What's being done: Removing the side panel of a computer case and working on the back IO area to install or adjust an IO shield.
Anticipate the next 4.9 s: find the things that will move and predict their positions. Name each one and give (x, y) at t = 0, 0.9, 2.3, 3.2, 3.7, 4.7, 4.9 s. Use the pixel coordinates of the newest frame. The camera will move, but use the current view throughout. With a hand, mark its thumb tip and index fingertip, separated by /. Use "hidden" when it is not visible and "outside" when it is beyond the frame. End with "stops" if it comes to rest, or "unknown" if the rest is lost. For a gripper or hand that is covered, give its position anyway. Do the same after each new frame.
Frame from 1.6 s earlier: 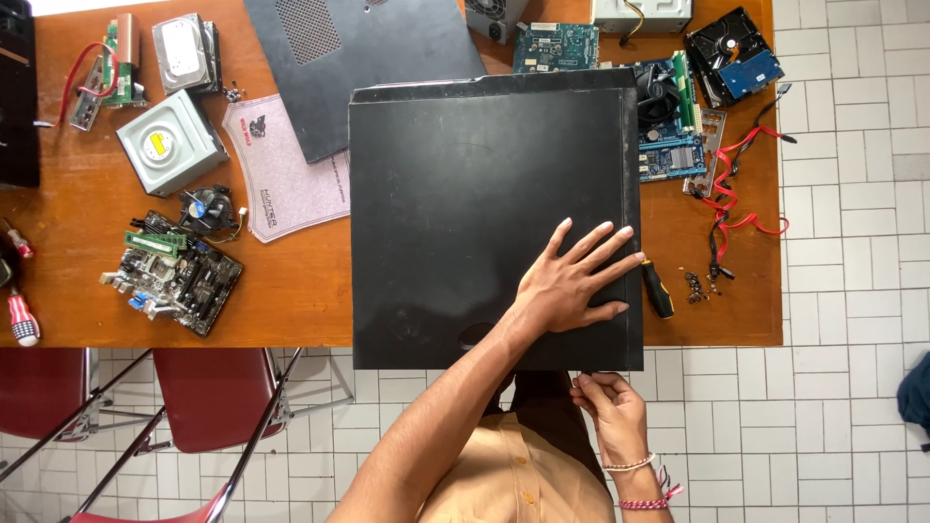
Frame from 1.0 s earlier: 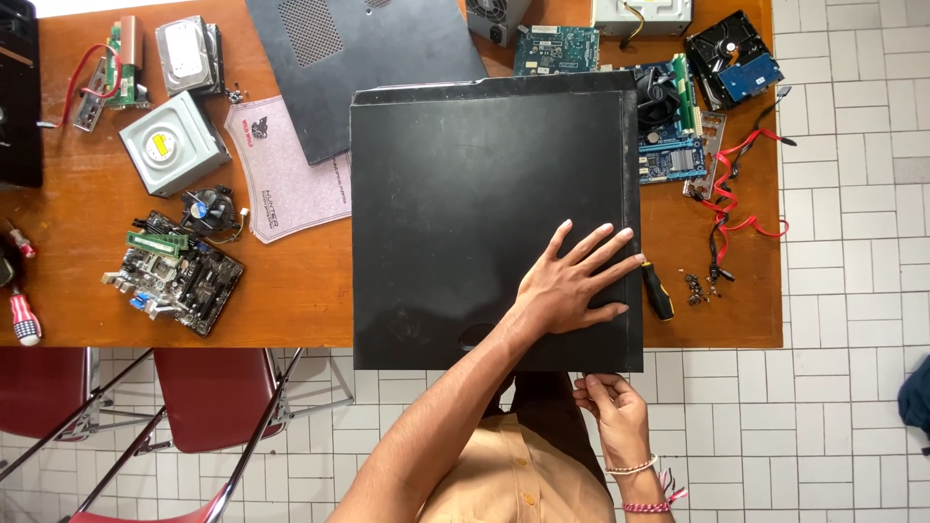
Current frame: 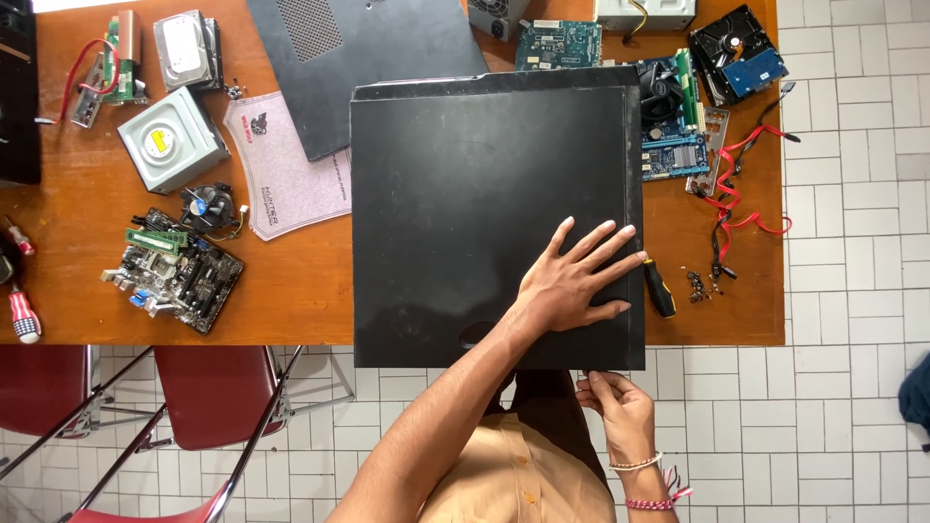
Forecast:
small case screw: (584, 373) (584, 375) (577, 375) (589, 376) (681, 335) hidden hidden
left hand: (626, 306)/(645, 253) (626, 306)/(645, 253) (627, 306)/(646, 252) (629, 305)/(647, 251) (631, 303)/(651, 249) (635, 297)/(648, 247) (629, 281)/(634, 246)
right hand: (590, 375)/(587, 377) (583, 375)/(591, 378) (583, 377)/(591, 377) (589, 379)/(599, 378) (678, 336)/(684, 335) (689, 286)/(693, 285) (695, 280)/(699, 282)

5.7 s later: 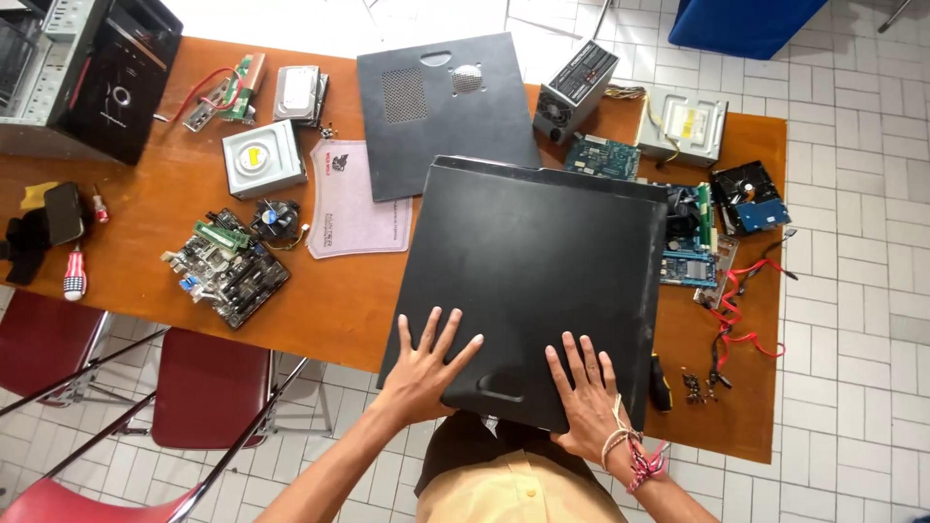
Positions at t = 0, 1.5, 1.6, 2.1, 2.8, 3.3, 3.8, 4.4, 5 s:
left hand: (463, 410)/(479, 337) (520, 433)/(542, 371) (527, 421)/(548, 364) (552, 386)/(544, 318) (569, 361)/(544, 294) (557, 362)/(538, 309) (472, 331)/(448, 282) (468, 408)/(471, 361) (460, 389)/(470, 365)
right hand: (549, 439)/(549, 349) (546, 232)/(563, 198) (526, 216)/(545, 179) (515, 191)/(533, 170) (520, 176)/(534, 172) (515, 175)/(534, 164) (539, 250)/(553, 213) (482, 418)/(494, 357) (476, 410)/(495, 363)

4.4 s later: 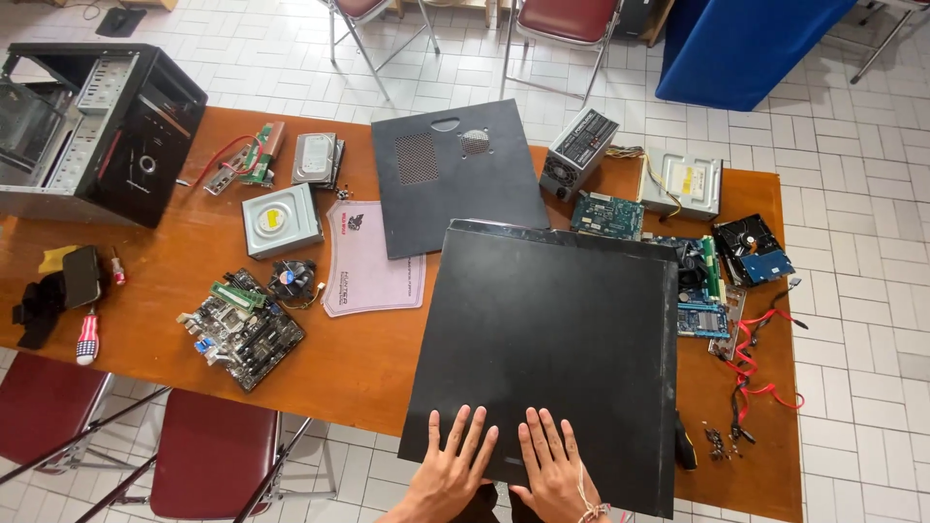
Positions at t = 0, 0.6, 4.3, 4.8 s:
plain black side panel: (542, 360) (542, 362) (543, 386) (547, 378)
left hand: (493, 479)/(496, 430) (486, 460)/(496, 435) (403, 434)/(399, 473) (394, 417)/(389, 458)

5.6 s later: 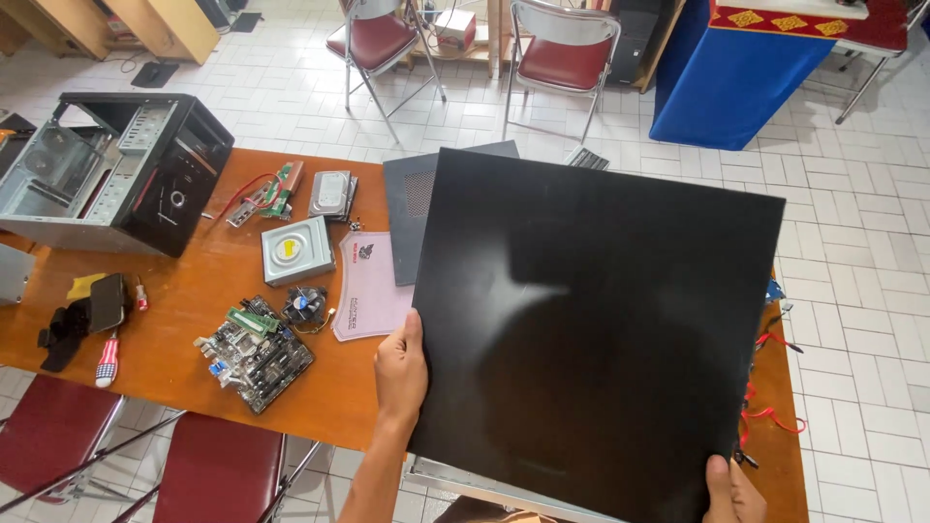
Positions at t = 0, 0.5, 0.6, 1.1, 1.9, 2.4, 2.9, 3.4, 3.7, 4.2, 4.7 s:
plain black side panel: (593, 337) (586, 330) (590, 335) (613, 335) (583, 355) (582, 360) (591, 367) (621, 317) (598, 320) (583, 323) (588, 344)
left hand: (412, 313)/(413, 358) (429, 250)/(411, 288) (424, 236)/(417, 252) (446, 364)/(469, 378) (425, 345)/(419, 381) (409, 329)/(421, 340) (419, 325)/(426, 313) (461, 399)/(464, 378) (447, 369)/(470, 373) (447, 328)/(434, 360) (449, 379)/(442, 349)
right hand: (717, 456)/(698, 461) (744, 397)/(728, 375) (748, 417)/(728, 392) (752, 477)/(738, 442) (728, 433)/(713, 446) (719, 443)/(703, 446) (760, 395)/(742, 375) (788, 421)/(765, 391) (762, 452)/(743, 414) (738, 407)/(717, 405) (738, 430)/(715, 450)

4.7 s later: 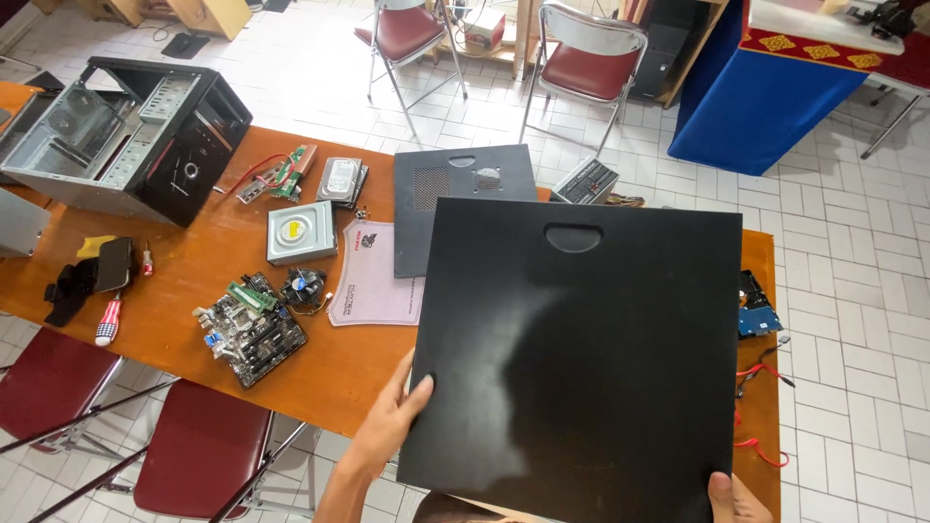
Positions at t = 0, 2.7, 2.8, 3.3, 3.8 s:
plain black side panel: (574, 356) (462, 193) stops
black computer case with bare metal interior: hidden (528, 366) (531, 375) (510, 375) (484, 369)
left hand: (429, 376)/(427, 345) (430, 331)/(409, 321) (428, 372)/(406, 363) (396, 377)/(399, 373) (380, 364)/(368, 369)
right hand: (714, 458)/(690, 475) (616, 445)/(651, 452) (620, 445)/(639, 453) (602, 429)/(625, 421) (615, 409)/(579, 403)

